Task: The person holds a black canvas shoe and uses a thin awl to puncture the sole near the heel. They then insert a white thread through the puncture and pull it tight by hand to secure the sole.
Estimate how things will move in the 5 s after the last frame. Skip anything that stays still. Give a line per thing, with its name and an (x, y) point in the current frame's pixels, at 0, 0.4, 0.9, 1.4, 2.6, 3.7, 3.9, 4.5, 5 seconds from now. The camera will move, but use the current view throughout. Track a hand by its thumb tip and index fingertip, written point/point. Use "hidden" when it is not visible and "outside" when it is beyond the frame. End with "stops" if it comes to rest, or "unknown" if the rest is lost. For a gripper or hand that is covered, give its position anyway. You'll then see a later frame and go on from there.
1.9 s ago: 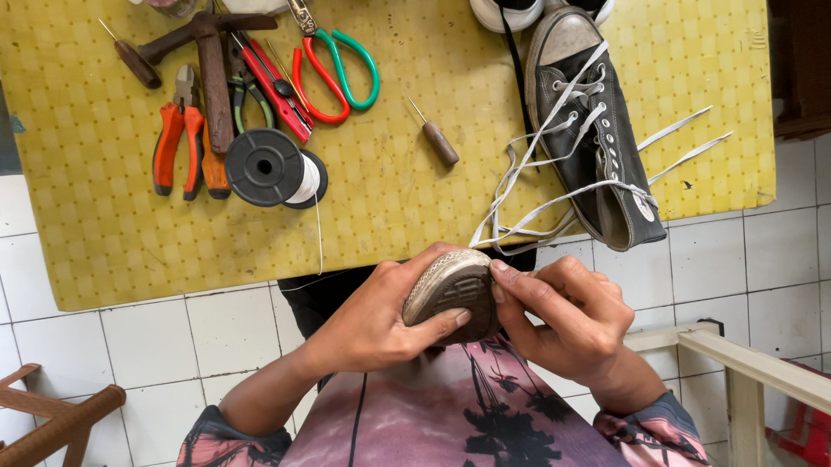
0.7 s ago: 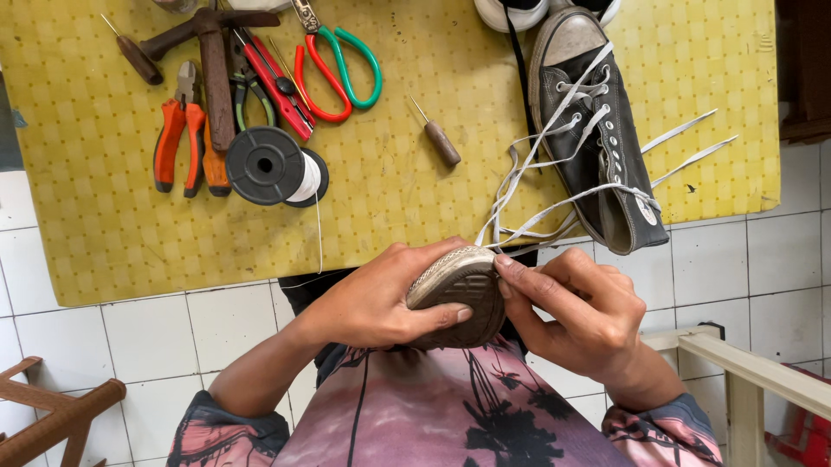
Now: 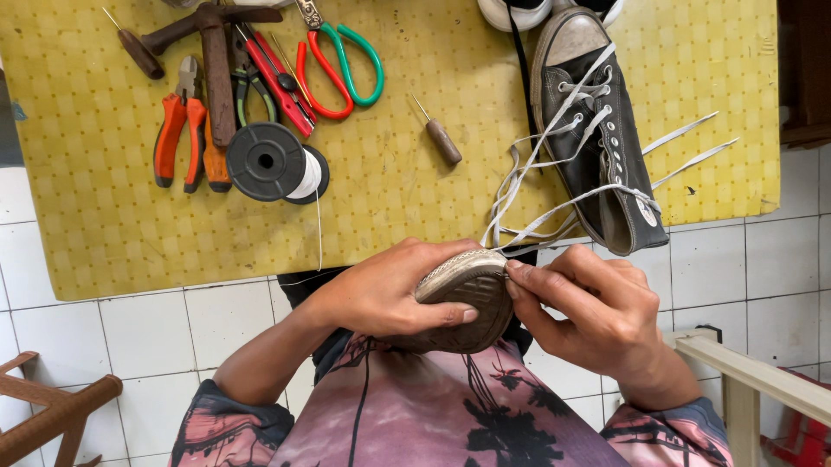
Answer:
black canvas shoe with white laces: (461, 298) (458, 298) (456, 303) (423, 297) (361, 243) (344, 252) (345, 256) (333, 257) (324, 266)
thin awl with wooden handle: hidden hidden hidden (584, 280) hidden (536, 295) (534, 313) (517, 287) (516, 288)
left hand: (477, 322)/(493, 286) (475, 320)/(486, 291) (478, 328)/(490, 295) (470, 304)/(483, 275) (503, 335)/(495, 255) (433, 321)/(427, 238) (431, 326)/(381, 212) (436, 312)/(466, 256) (440, 322)/(370, 235)
right hand: (516, 281)/(515, 276) (515, 281)/(505, 270) (516, 290)/(513, 277) (562, 291)/(543, 264) (530, 293)/(517, 261) (539, 316)/(520, 285) (549, 332)/(518, 301) (520, 311)/(500, 246) (513, 311)/(497, 240)

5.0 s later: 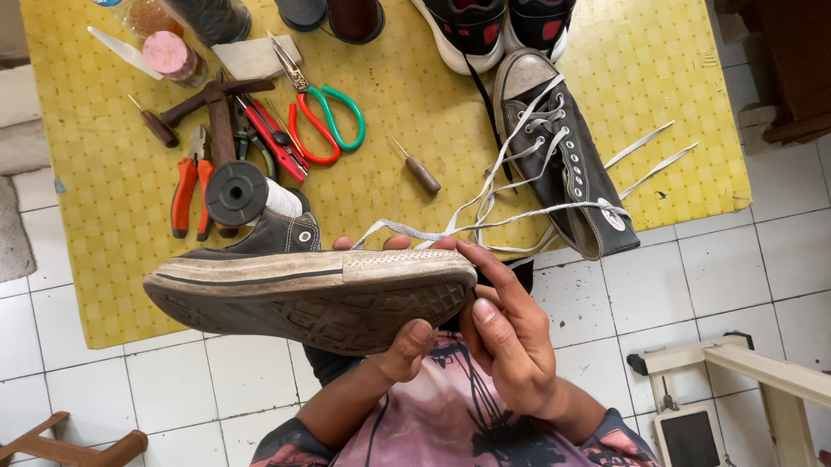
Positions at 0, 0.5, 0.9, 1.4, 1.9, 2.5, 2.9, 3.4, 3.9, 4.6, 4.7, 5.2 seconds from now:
black canvas shoe with white laces: (312, 288) (314, 290) (315, 291) (321, 293) (323, 292) (321, 284) (317, 275) (313, 269) (310, 259) (308, 246) (309, 243) (306, 236)
thin awl with wooden handle: (484, 293) (485, 292) (485, 292) (498, 296) (499, 298) (502, 297) (502, 296) (501, 297) (499, 297) (491, 288) stops
black spool of white thread: (253, 197) (256, 199) (259, 200) (264, 204) (265, 200) (264, 193) (261, 189) (255, 178) (252, 169) (244, 155) (244, 155) (244, 147)
left hand: (419, 331)/(352, 258) (428, 332)/(367, 262) (436, 331)/(402, 258) (441, 334)/(422, 259) (431, 330)/(395, 257) (433, 330)/(405, 254) (433, 328)/(415, 251) (432, 328)/(419, 250) (433, 326)/(430, 250) (430, 320)/(437, 273) stops
right hand: (482, 314)/(464, 253) (485, 312)/(462, 248) (485, 310)/(464, 248) (483, 305)/(465, 263) (486, 307)/(468, 272) (491, 305)/(475, 277) (489, 307)/(478, 285) (487, 307)/(481, 295) (485, 307)/(478, 297) (477, 299)/(469, 275) (475, 299)/(467, 275) (471, 299)/(468, 282)

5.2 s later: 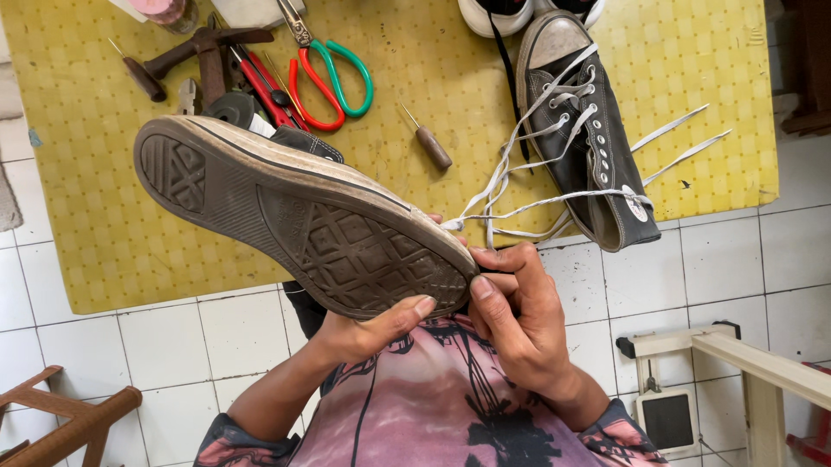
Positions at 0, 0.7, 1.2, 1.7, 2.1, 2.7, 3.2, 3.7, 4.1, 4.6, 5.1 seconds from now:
black canvas shoe with white laces: (306, 215) (291, 182) (340, 176) (329, 175) (350, 187) (319, 182) (317, 173) (321, 184) (335, 193) (321, 215) (326, 228)
thin awl with wooden handle: (499, 282) (489, 264) hidden hidden hidden (507, 292) (497, 294) (501, 312) (505, 328) (511, 333) (515, 334)
black spool of white thread: (239, 114) (240, 142) (241, 159) (235, 115) stops
left hand: (435, 311)/(450, 263) (430, 280)/(433, 262) (445, 273)/(444, 238) (435, 270)/(451, 224) (396, 272)/(424, 206) (390, 328)/(423, 195) (440, 317)/(448, 244) (420, 313)/(436, 235) (424, 299)/(435, 220) (438, 305)/(442, 230) (445, 311)/(447, 238)
right hand: (482, 291)/(479, 273) (478, 269)/(465, 245) (475, 278)/(466, 258) (483, 297)/(475, 279) (477, 306)/(457, 298) (471, 285)/(500, 301) (466, 292)/(479, 309) (526, 251)/(509, 253) (487, 328)/(485, 291) (489, 309)/(485, 286) (492, 304)/(490, 287)

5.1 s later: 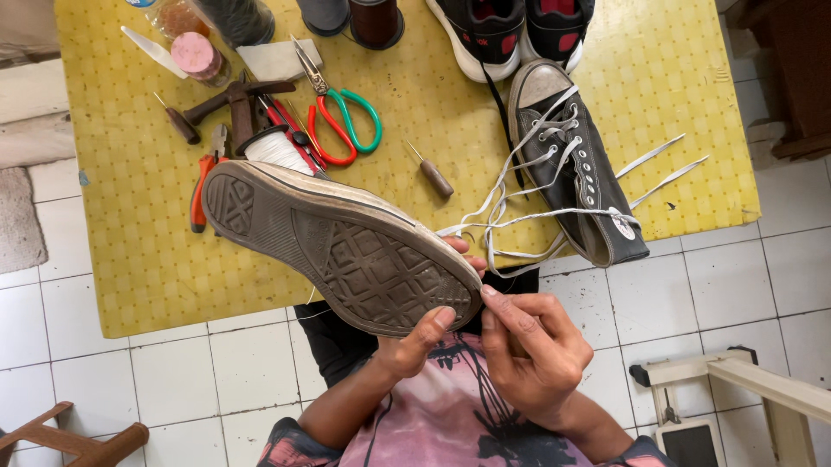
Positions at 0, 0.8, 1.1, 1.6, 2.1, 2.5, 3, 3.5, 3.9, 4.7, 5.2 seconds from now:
black canvas shoe with white laces: (344, 246) (347, 246) (343, 249) (346, 255) (347, 257) (347, 259) (344, 258) (342, 259) stops
thin awl with wooden handle: (515, 340) (515, 342) (512, 344) (515, 352) (517, 357) stops
left hand: (450, 318)/(451, 254) (450, 319)/(455, 257) (453, 327)/(467, 273) (458, 335)/(477, 287) (461, 341)/(481, 289) (463, 341)/(483, 291) (463, 344)/(485, 294) (463, 346)/(485, 297) (464, 351)/(486, 303) (468, 354)/(489, 303) (473, 355)/(492, 304)
right hand: (493, 313)/(491, 296) (491, 311)/(493, 304) (489, 312)/(493, 308) (494, 318)/(496, 317) stops

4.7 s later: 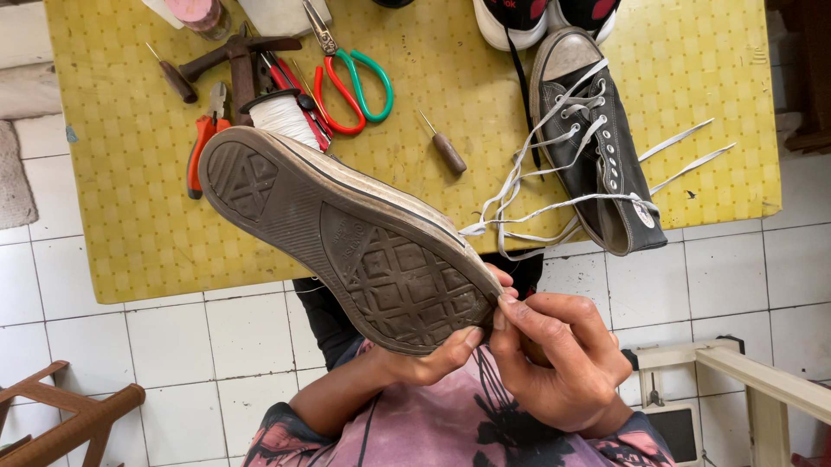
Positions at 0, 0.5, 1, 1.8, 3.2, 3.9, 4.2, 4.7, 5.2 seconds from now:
black canvas shoe with white laces: (348, 237) (346, 239) (347, 239) (346, 240) (351, 240) (357, 238) (358, 239) (355, 243) (356, 216)
thin awl with wooden handle: (530, 346) (532, 347) (532, 348) (532, 350) (534, 346) (535, 344) (535, 343) (534, 343) (541, 317)
left hand: (480, 340)/(503, 288) (484, 340)/(506, 289) (491, 336)/(507, 291) (458, 315)/(478, 318) (460, 326)/(466, 321) (456, 326)/(467, 322) (453, 319)/(467, 316) (452, 320)/(469, 310) (474, 345)/(479, 317)
right hand: (509, 305)/(512, 308) (510, 305)/(512, 308) (510, 308)/(512, 308) (510, 307)/(512, 310) (513, 302)/(508, 303) (516, 301)/(511, 302) (515, 298)/(509, 299) (512, 298)/(506, 299) (510, 303)/(505, 280)

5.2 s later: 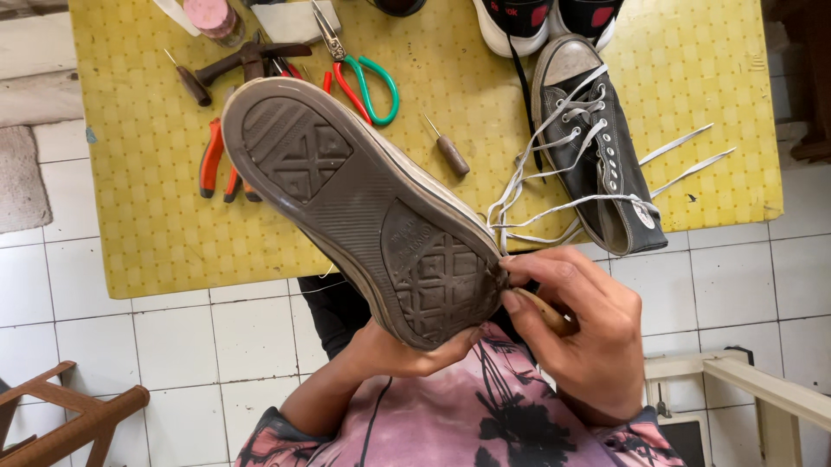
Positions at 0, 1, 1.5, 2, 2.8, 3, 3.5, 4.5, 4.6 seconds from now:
black canvas shoe with white laces: (364, 214) (441, 199) (459, 209) (447, 239) (388, 233) (389, 230) (356, 231) (340, 285) (342, 288)
thin awl with wooden handle: (543, 310) hidden hidden hidden (518, 297) (517, 272) (540, 244) (534, 333) (535, 334)
left hand: (477, 341)/(482, 313) outside (358, 422)/(341, 423) outside (393, 269)/(440, 218) (405, 256)/(416, 218) (388, 277)/(419, 225) (389, 327)/(410, 267) (394, 330)/(412, 269)
right hand: (513, 296)/(508, 275) (501, 288)/(486, 254) (505, 315)/(496, 264) (497, 334)/(484, 290) (477, 305)/(496, 308) (469, 275)/(482, 235) (506, 231)/(506, 250) (486, 325)/(484, 312) (489, 329)/(486, 314)

